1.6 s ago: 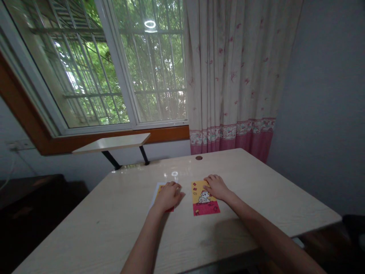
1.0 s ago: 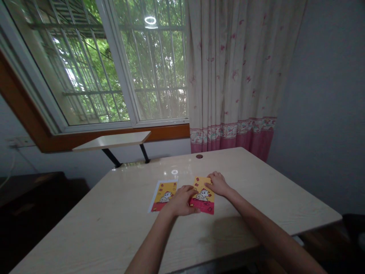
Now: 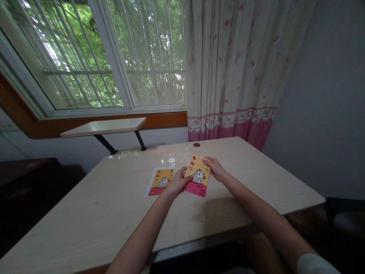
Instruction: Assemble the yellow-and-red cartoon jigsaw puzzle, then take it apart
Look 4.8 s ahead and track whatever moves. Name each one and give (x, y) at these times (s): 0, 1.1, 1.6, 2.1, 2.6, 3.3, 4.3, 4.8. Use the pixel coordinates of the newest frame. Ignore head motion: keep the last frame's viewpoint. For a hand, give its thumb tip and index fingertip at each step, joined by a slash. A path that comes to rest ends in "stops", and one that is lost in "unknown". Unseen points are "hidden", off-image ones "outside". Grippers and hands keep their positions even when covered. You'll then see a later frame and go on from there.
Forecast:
yellow-and-red cartoon jigsaw puzzle: (197, 177) (192, 176) (192, 182) (192, 189) stops
left hand: (196, 176)/(193, 169) (191, 171)/(189, 167) (190, 170)/(189, 170) (191, 170)/(189, 169) (192, 170)/(189, 169) (194, 173)/(193, 171) (190, 171)/(189, 171) (189, 173)/(187, 168)
right hand: (202, 161)/(203, 161) (197, 168)/(196, 164) (197, 165)/(196, 167) (193, 169)/(193, 171) (195, 168)/(195, 169) (199, 161)/(199, 164) (196, 166)/(194, 167) (200, 167)/(198, 168)

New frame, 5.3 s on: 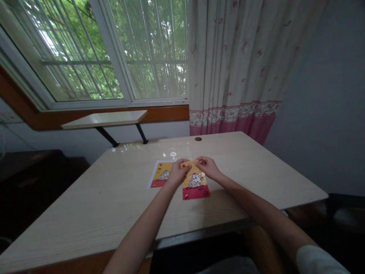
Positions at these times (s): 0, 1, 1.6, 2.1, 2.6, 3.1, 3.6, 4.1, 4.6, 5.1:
yellow puzzle corner section: hidden hidden hidden hidden (184, 166) (185, 165) (188, 165) stops
right hand: (194, 164)/(195, 163) (195, 162)/(195, 162) (196, 161)/(197, 161) (196, 159)/(198, 160) (204, 159)/(202, 158) (206, 161)/(204, 160) (192, 166)/(192, 165) (194, 163)/(195, 164) (195, 164)/(196, 163) (197, 160)/(198, 159)

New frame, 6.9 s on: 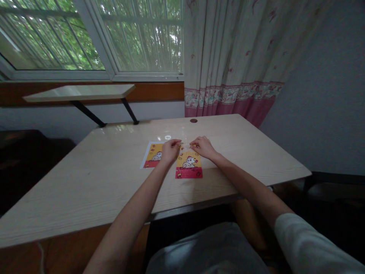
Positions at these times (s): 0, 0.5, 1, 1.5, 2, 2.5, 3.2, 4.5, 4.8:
left hand: (180, 143)/(181, 142) (187, 145)/(186, 144) (174, 149)/(176, 150) (182, 149)/(182, 148) (177, 150)/(179, 150) (185, 148)/(183, 148) (179, 143)/(178, 144) (176, 150)/(180, 150) (182, 156)/(182, 152)
right hand: (191, 146)/(191, 145) (190, 140)/(189, 140) (208, 142)/(206, 144) (199, 144)/(196, 144) (200, 141)/(198, 141) (189, 148)/(191, 148) (188, 142)/(187, 142) (197, 149)/(198, 147) (201, 150)/(202, 148)

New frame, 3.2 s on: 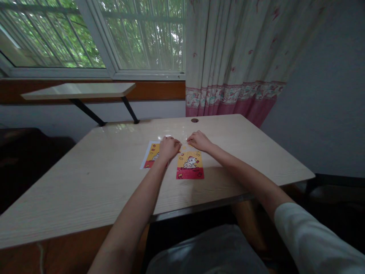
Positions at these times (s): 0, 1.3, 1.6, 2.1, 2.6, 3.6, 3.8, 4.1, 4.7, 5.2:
left hand: (180, 143)/(179, 143) (177, 151)/(180, 150) (183, 156)/(183, 152) (185, 170)/(184, 155) (188, 156)/(188, 153) (181, 149)/(180, 151) (181, 152)/(180, 154) (180, 151)/(181, 151) (184, 159)/(185, 157) (183, 160)/(185, 158)
right hand: (188, 142)/(188, 142) (198, 149)/(199, 147) (202, 150)/(203, 148) (194, 157)/(193, 155) (194, 152)/(193, 152) (199, 154)/(199, 154) (198, 156)/(198, 155) (198, 157)/(197, 155) (199, 157)/(199, 154) (199, 153)/(198, 154)

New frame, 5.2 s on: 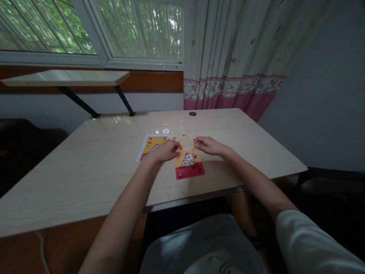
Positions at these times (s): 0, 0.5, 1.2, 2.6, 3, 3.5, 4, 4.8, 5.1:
left hand: (179, 154)/(181, 152) (189, 148)/(188, 147) (175, 143)/(176, 143) (187, 144)/(186, 145) (188, 143)/(187, 144) (188, 141)/(188, 138) (189, 143)/(189, 143) (176, 144)/(176, 146) (178, 144)/(178, 145)
right hand: (196, 146)/(195, 147) (193, 142)/(195, 141) (192, 140)/(194, 138) (190, 142)/(190, 142) (191, 141)/(190, 141) (192, 139)/(192, 139) (191, 140)/(191, 140) (201, 147)/(199, 149) (190, 156)/(190, 150)

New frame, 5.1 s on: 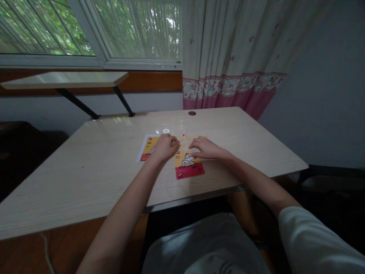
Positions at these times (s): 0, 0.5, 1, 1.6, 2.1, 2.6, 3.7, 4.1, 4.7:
yellow-and-red cartoon jigsaw puzzle: (189, 164) (190, 166) (190, 163) (186, 153) (189, 155) (189, 154) stops
left hand: (178, 144)/(178, 144) (182, 151)/(182, 149) (183, 152)/(182, 152) (185, 150)/(185, 146) (191, 150)/(190, 150) (189, 146)/(187, 150) (186, 142)/(185, 143) (181, 142)/(183, 141) (185, 144)/(185, 141)
right hand: (190, 156)/(190, 150) (191, 158)/(191, 151) (190, 154)/(188, 152) (188, 146)/(188, 147) (186, 142)/(186, 144) (187, 141)/(188, 142) (188, 139)/(189, 141) (185, 143)/(187, 143) (187, 140)/(187, 142)

